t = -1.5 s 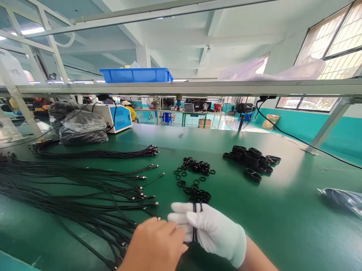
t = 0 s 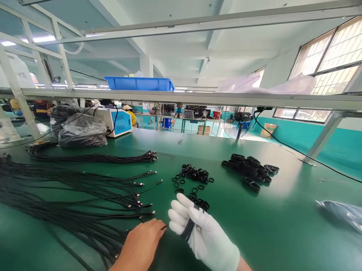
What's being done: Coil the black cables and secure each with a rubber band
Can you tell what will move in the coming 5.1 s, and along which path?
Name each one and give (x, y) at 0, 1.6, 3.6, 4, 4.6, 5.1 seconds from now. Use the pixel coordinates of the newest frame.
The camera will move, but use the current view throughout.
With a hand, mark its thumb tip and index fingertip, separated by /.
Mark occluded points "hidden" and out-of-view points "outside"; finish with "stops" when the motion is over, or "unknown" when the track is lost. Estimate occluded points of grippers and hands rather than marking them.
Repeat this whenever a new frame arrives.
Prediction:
black USB cable: (190, 225) (189, 250) (177, 266) (174, 246) stops
left hand: (161, 229)/(165, 240) (185, 245)/(180, 240) (167, 247)/(183, 255) (165, 238)/(179, 240) (169, 239)/(175, 232) (161, 243)/(176, 235)
right hand: (193, 209)/(182, 199) (184, 262)/outside (189, 249)/(177, 227) outside/(152, 244) outside/(159, 270) outside

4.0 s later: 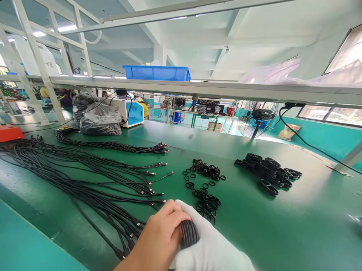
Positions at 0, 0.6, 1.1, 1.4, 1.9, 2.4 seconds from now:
left hand: (179, 225)/(193, 229) (182, 226)/(188, 221) (174, 229)/(189, 224) (172, 230)/(186, 230) (180, 224)/(185, 222) (176, 228)/(187, 226)
right hand: (173, 269)/(166, 229) (178, 256)/(173, 253) (175, 266)/(170, 254) outside/(169, 250) (176, 259)/(169, 243) (177, 267)/(172, 252)

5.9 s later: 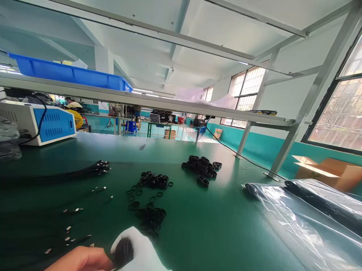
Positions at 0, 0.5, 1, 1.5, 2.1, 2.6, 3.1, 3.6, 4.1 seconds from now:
black USB cable: (123, 253) (124, 258) (128, 255) (127, 261) outside (111, 267) outside outside outside
right hand: outside/(116, 255) outside/(116, 257) outside/(117, 250) outside/(105, 258) (112, 255)/outside outside/(102, 262) outside outside (121, 258)/outside

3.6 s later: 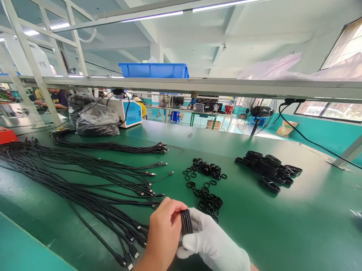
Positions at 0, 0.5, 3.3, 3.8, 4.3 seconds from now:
left hand: (177, 212)/(187, 212) (184, 214)/(189, 203) (177, 249)/(180, 250) (127, 193)/(127, 186) (97, 195)/(96, 190)
right hand: (181, 249)/(175, 219) (199, 217)/(174, 233) unknown

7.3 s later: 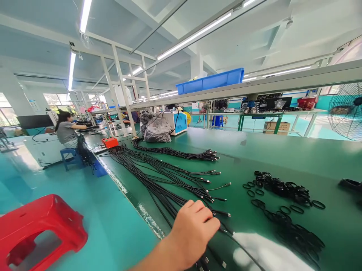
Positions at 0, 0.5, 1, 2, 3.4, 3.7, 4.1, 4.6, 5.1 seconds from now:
black USB cable: (231, 236) (255, 244) (291, 255) (309, 217) (344, 249) (305, 254) outside (309, 264) (306, 246)

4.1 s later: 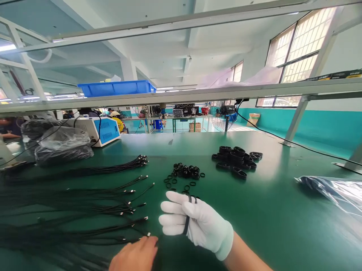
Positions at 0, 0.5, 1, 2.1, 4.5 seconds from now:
black USB cable: (187, 222) (173, 242) (181, 223) (182, 220) (182, 262)
right hand: (190, 206)/(185, 206) (178, 266)/(160, 269) (176, 209)/(170, 205) (180, 200)/(173, 195) unknown

